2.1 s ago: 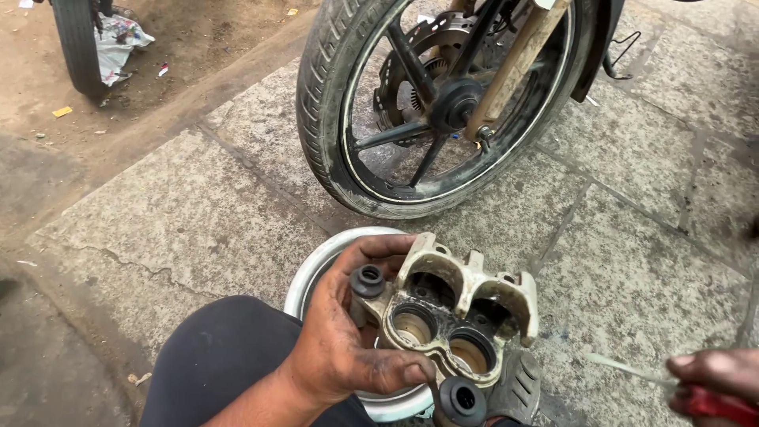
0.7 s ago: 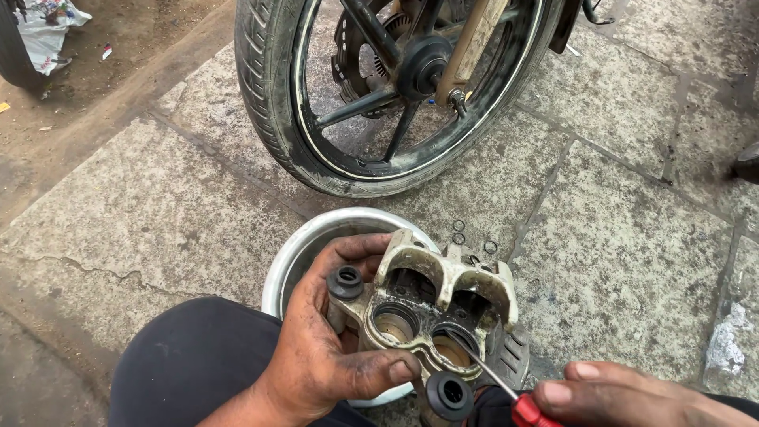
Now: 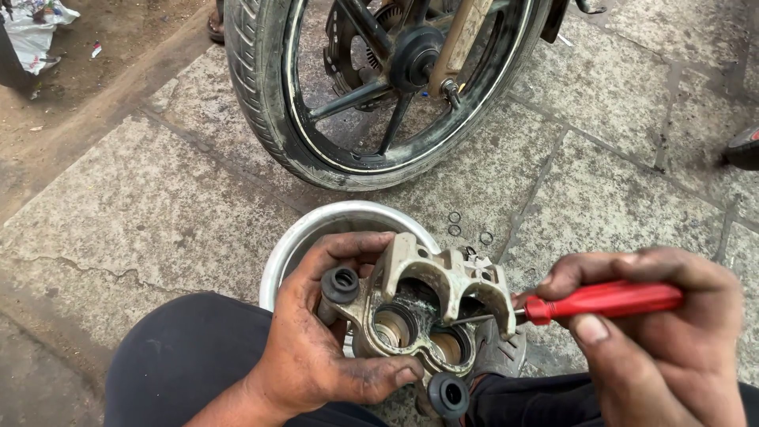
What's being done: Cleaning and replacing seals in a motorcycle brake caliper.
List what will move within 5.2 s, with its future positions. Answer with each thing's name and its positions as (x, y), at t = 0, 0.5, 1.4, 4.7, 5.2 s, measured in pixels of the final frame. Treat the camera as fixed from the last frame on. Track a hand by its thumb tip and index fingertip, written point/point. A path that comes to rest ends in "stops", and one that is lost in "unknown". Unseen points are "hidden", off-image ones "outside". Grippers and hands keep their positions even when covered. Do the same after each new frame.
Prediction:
metal brake caliper body: (425, 314) (423, 301) (426, 293) hidden (395, 291)
red-handled screwdriver: (557, 308) (517, 292) (492, 286) (520, 241) (478, 259)
black-and-white striped rag: (479, 263) (479, 263) (479, 263) (508, 259) (518, 264)
left hand: (404, 365)/(385, 239) (414, 357)/(388, 238) (427, 347)/(399, 243) unknown
right hand: (583, 326)/(625, 272) (546, 291)/(552, 249) (506, 275)/(481, 267) (508, 248)/(508, 242) (469, 268)/(471, 263)

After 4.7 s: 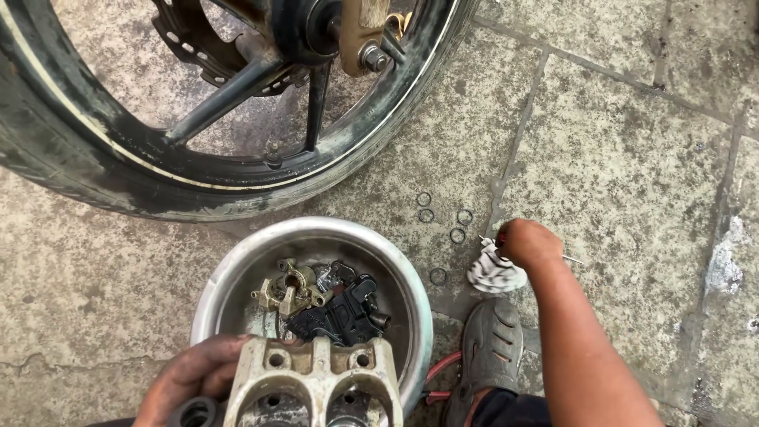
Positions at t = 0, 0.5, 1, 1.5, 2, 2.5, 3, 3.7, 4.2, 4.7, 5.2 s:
metal brake caliper body: hidden (301, 401) (304, 404) (303, 406) (314, 398) outside outside outside outside outside (232, 422)
red-handled screwdriver: (512, 242) (455, 265) (458, 268) (468, 258) (461, 264) (483, 257) (506, 359) (488, 294) (501, 282) (514, 270) (529, 257)
red-handled pliers: (436, 382) (436, 382) (436, 382) (436, 382) (436, 382) (436, 382) (436, 382) (436, 382) (432, 404) (442, 333) (537, 211)
black-and-white striped rag: (495, 270) (506, 288) stops
black rubber seal ring: (457, 236) (457, 236) (457, 236) (462, 249) (456, 259) (473, 224) (492, 294) (471, 314) (448, 307) stops
right hand: (495, 253)/(496, 242) (442, 279)/(446, 270) (443, 279)/(453, 272) (460, 262)/(465, 252) (458, 268)/(458, 261) (486, 219)/(477, 218) (527, 242)/(501, 233) (470, 294)/(478, 292) (434, 388)/(430, 378) (457, 333)/(470, 336) (533, 218)/(515, 220)

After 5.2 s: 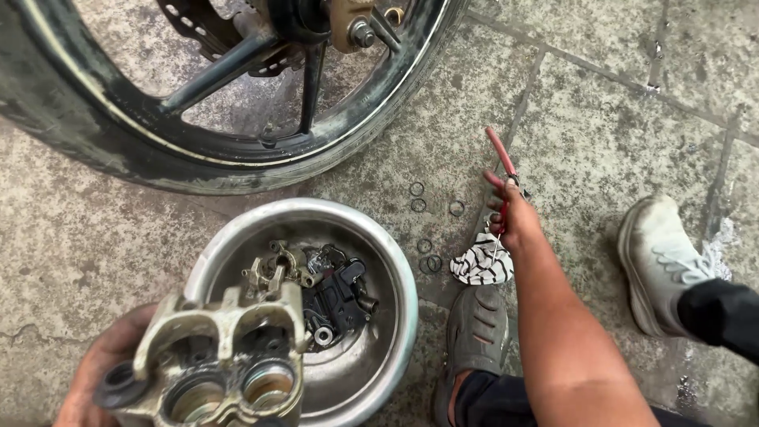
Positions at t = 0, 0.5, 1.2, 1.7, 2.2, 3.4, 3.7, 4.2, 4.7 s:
metal brake caliper body: (223, 362) (234, 362) (223, 365) (219, 364) (213, 355) (173, 397) (181, 400) outside outside
red-handled screwdriver: (503, 213) (458, 214) (445, 232) (448, 223) (419, 237) (399, 401) stops
red-handled pliers: (510, 172) (489, 165) stops
black rubber seal ring: (427, 266) (427, 266) (427, 266) (427, 266) (413, 246) (471, 344) outside hidden hidden
black rubber seal ring: (434, 263) (434, 263) (431, 243) (435, 230) hidden (421, 297) (421, 297) hidden hidden
black rubber seal ring: (457, 208) (453, 211) (428, 209) stops
left hand: (151, 370)/(166, 316) (166, 381)/(188, 334) (149, 340)/(163, 326) (142, 368)/(158, 329) (102, 411)/(137, 316) outside/(92, 309) outside/(110, 316) outside/(116, 406) outside
right hand: (507, 182)/(491, 185) (454, 222)/(455, 215) (435, 245)/(439, 239) (437, 234)/(443, 226) (416, 258)/(418, 236) (486, 207)/(479, 198) (539, 378)/(526, 337) outside outside

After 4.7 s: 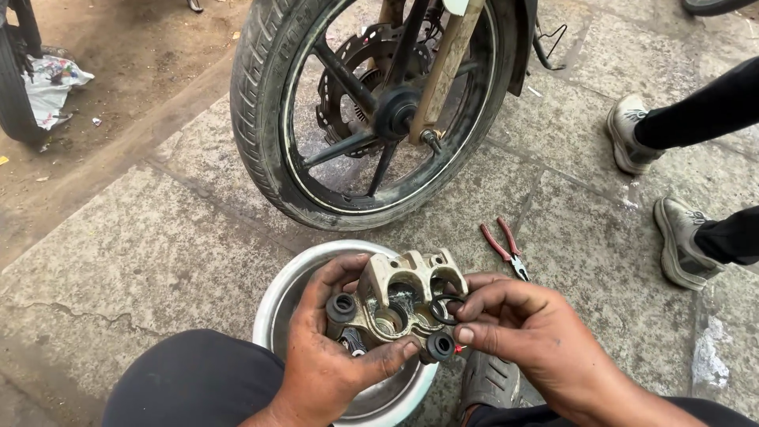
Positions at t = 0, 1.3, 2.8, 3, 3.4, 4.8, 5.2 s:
metal brake caliper body: (401, 302) (425, 302) (413, 298) (417, 302) (406, 296) stops
black rubber seal ring: (447, 310) (448, 313) (432, 315) (433, 318) (431, 316) (424, 312) (419, 307)
left hand: (410, 346)/(367, 263) (433, 354)/(387, 265) (417, 344)/(367, 264) (421, 349)/(373, 269) (413, 344)/(362, 263) stops
right hand: (466, 336)/(464, 322) (455, 325)/(449, 294) (453, 308)/(438, 299) (457, 310)/(443, 298) (459, 312)/(448, 299) (436, 329)/(440, 304) (435, 322)/(434, 304)

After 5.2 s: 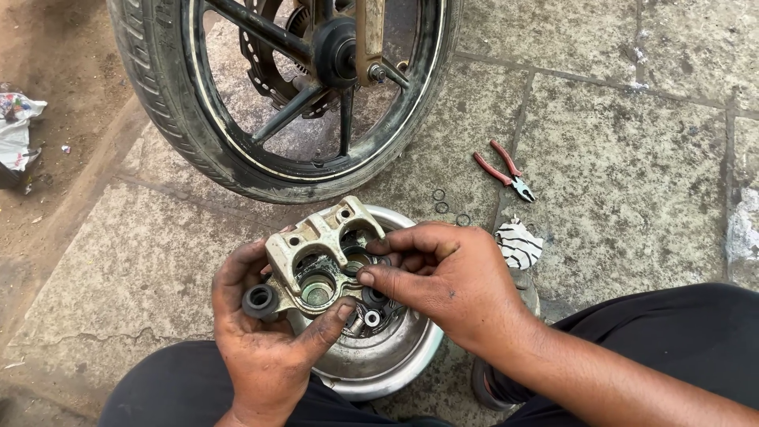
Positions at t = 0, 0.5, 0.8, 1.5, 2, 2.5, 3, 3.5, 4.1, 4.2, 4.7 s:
metal brake caliper body: (324, 261) (326, 265) (323, 263) (330, 266) (328, 265) (336, 270) stops
black rubber seal ring: (357, 263) (358, 268) (360, 263) (361, 270) (359, 270) hidden hidden hidden hidden hidden (365, 277)
left hand: (342, 308)/(266, 243) (342, 309)/(266, 248) (342, 309)/(262, 246) (344, 311)/(269, 251) (345, 310)/(270, 249) (357, 316)/(292, 260) (353, 315)/(286, 257) stops
right hand: (371, 277)/(374, 255) (373, 281)/(375, 260) (376, 280)/(376, 259) (374, 275)/(376, 256) (382, 283)/(385, 235) (371, 291)/(360, 297) (364, 299)/(366, 300) (366, 304)/(361, 288) (360, 304)/(366, 307) (363, 306)/(372, 306) (387, 289)/(391, 261)

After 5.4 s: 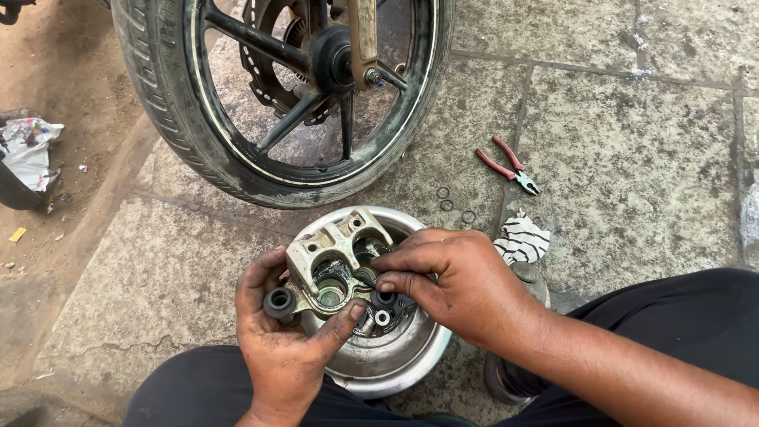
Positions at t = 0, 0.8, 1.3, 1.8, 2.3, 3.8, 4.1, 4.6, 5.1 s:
metal brake caliper body: (336, 263) (337, 268) (342, 275) (340, 277) (332, 285) (355, 267) (368, 265) (369, 264) (361, 270)
left hand: (353, 308)/(285, 251) (356, 313)/(286, 255) (361, 320)/(289, 263) (357, 320)/(290, 260) (356, 330)/(292, 268) (376, 308)/(321, 252) (382, 305)/(341, 251) (380, 301)/(333, 240) (372, 311)/(322, 247)
right hand: (385, 283)/(376, 265) (385, 277)/(382, 262) (380, 285)/(394, 270) (381, 289)/(384, 280) (405, 280)/(400, 266) (392, 259)/(379, 250) (379, 266)/(376, 249) (390, 270)/(380, 243) (400, 271)/(385, 262)

